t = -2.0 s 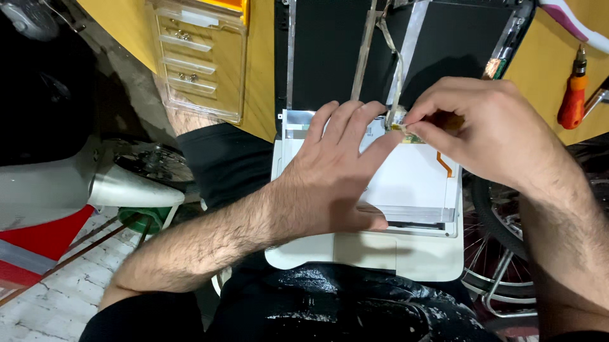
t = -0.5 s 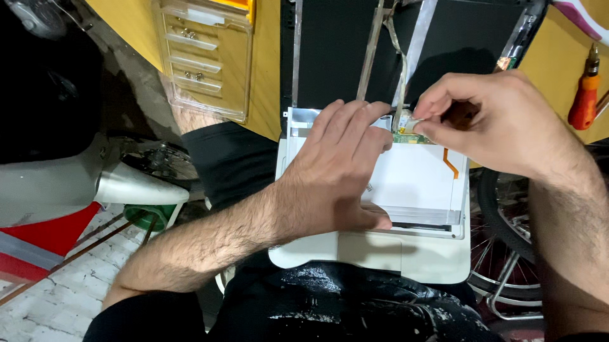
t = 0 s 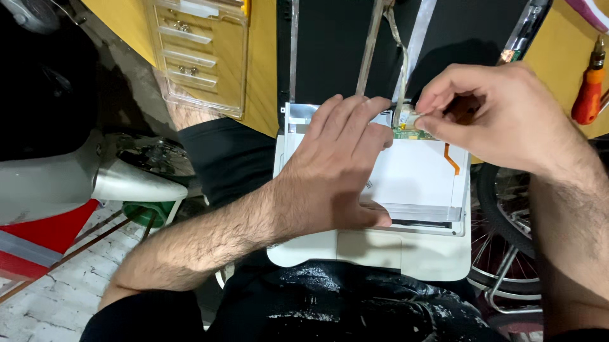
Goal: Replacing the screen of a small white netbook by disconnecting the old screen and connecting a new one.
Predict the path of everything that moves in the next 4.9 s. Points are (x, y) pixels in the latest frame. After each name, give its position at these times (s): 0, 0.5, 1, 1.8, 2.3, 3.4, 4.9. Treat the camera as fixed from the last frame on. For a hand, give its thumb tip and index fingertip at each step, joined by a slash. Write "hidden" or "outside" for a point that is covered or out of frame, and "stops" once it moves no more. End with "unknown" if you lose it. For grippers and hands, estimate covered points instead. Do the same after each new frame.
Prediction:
left hand: (387, 229)/(385, 139) (384, 226)/(384, 141) (384, 227)/(385, 141) (388, 227)/(397, 135) (385, 226)/(392, 135) (385, 224)/(404, 128) (385, 221)/(390, 135)
right hand: (421, 122)/(422, 114) (422, 122)/(424, 113) (420, 123)/(422, 115) (419, 122)/(424, 117) (422, 122)/(423, 113) (421, 121)/(428, 114) (419, 123)/(443, 111)

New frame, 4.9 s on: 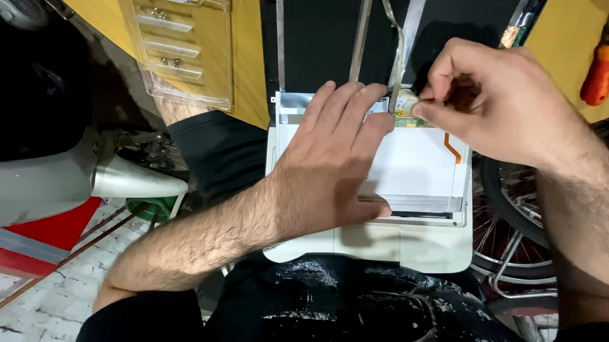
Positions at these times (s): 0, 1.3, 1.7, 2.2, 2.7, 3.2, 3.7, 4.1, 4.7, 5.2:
LCD screen panel: (383, 160) (381, 159) (380, 152) (387, 158) (389, 158) (390, 156) (396, 160) (412, 140) (412, 149) (429, 157)
silver display cable: (400, 55) (395, 58) (402, 46) (383, 12) (392, 17) (396, 20) (395, 33) (408, 8) outside (420, 7)
left hand: (384, 214)/(387, 123) (384, 214)/(384, 123) (402, 165)/(404, 90) (429, 93)/(416, 86) (425, 96)/(411, 103) (422, 95)/(413, 104) (429, 115)/(429, 118) (453, 96)/(452, 99) (455, 104)/(449, 105) (464, 104)/(475, 95)
right hand: (419, 109)/(443, 96) (420, 107)/(416, 98) (425, 129)/(440, 96) (440, 198)/(475, 176) (434, 208)/(471, 170) (464, 206)/(488, 169) (464, 200)/(502, 170) (483, 174)/(518, 145) (419, 190)/(453, 145) (439, 196)/(484, 147)

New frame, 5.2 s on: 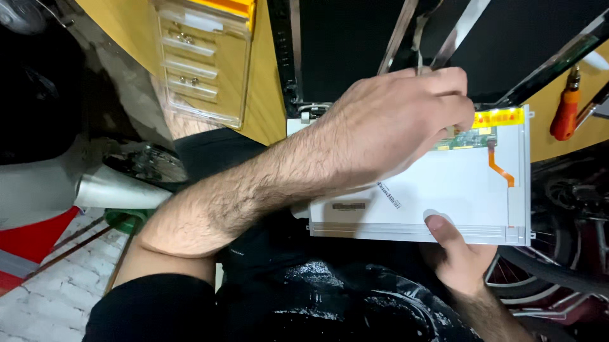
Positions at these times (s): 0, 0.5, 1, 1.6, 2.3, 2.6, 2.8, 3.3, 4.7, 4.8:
silver display cable: (419, 52) (407, 60) (398, 47) (426, 52) (428, 43) (430, 39) (430, 36) stops
left hand: (455, 135)/(463, 127) (448, 141)/(457, 98) (451, 114)/(429, 118) (458, 132)/(458, 111) (438, 114)/(446, 124) (442, 128)/(457, 116) (446, 128)/(458, 116) (449, 126)/(455, 119) (429, 106)/(446, 119) (427, 106)/(445, 120)
right hand: (430, 214)/(468, 172) (430, 220)/(460, 181) (432, 217)/(476, 174) (431, 216)/(474, 174) (441, 220)/(499, 172) (439, 224)/(477, 185) (438, 222)/(485, 177) (435, 221)/(485, 174) stops

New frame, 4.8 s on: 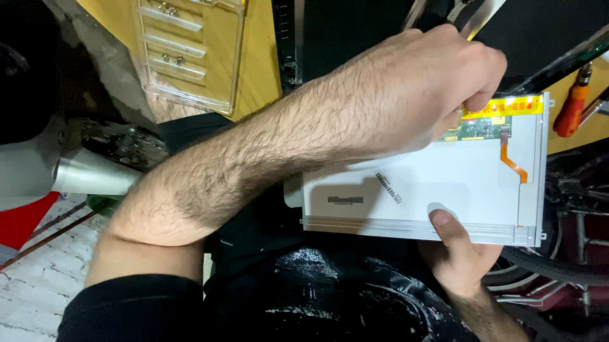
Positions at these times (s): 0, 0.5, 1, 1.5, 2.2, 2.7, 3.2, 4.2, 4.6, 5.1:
silver display cable: (454, 12) (455, 13) (456, 13) (456, 14) (461, 24) (456, 23) (452, 24) (441, 28) (436, 35) (438, 21)
left hand: (441, 92)/(460, 106) (438, 97)/(462, 106) (441, 97)/(465, 104) (454, 97)/(466, 106) (445, 99)/(468, 111) (508, 119)/(486, 98) (476, 92)/(482, 102) (460, 133)/(467, 95) (453, 139)/(445, 104) (476, 129)/(482, 100)
right hand: (439, 210)/(493, 163) (438, 208)/(491, 166) (437, 209)/(496, 163) (438, 209)/(493, 163) (435, 208)/(479, 165) (434, 207)/(476, 167) (432, 206)/(480, 163) (432, 205)/(474, 166) (431, 207)/(473, 168) (430, 208)/(477, 170)

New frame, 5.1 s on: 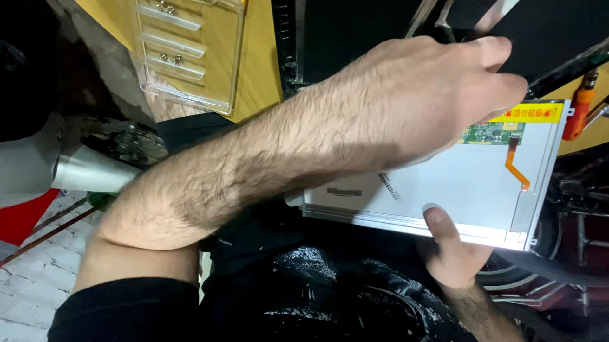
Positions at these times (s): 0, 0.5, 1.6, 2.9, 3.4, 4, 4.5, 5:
LCD screen panel: (432, 174) (431, 172) (429, 171) (431, 173) (427, 173) (427, 173) (422, 157) (417, 170)
silver display cable: (444, 21) (447, 21) (449, 31) (443, 34) (442, 37) (442, 35) (457, 73) (457, 73)
left hand: (480, 132)/(487, 103) (465, 99)/(483, 100) (465, 138)/(473, 101) (448, 148)/(450, 114) (451, 142)/(436, 128) (464, 130)/(459, 107) (406, 247)/(432, 180) (328, 183)/(340, 177)
right hand: (432, 210)/(480, 173) (432, 209)/(473, 173) (432, 208)/(481, 170) (432, 207)/(479, 174) (428, 209)/(477, 177) (429, 209)/(472, 174) (458, 213)/(472, 149) (479, 209)/(456, 190)

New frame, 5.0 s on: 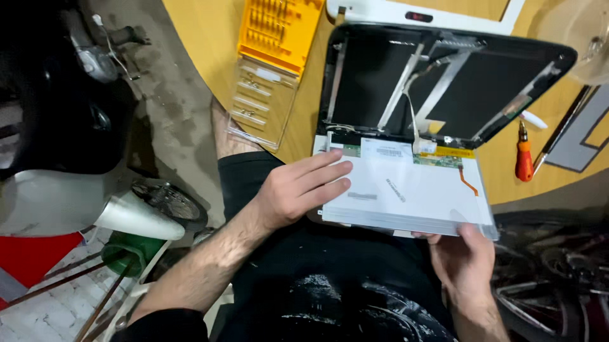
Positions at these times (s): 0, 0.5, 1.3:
LCD screen panel: (404, 187) (435, 166) (444, 92)
left hand: (340, 188)/(348, 182) (330, 147)/(349, 139) (347, 91)/(336, 68)
right hand: (460, 225)/(442, 214) (496, 160)/(500, 158) (503, 117)/(530, 122)

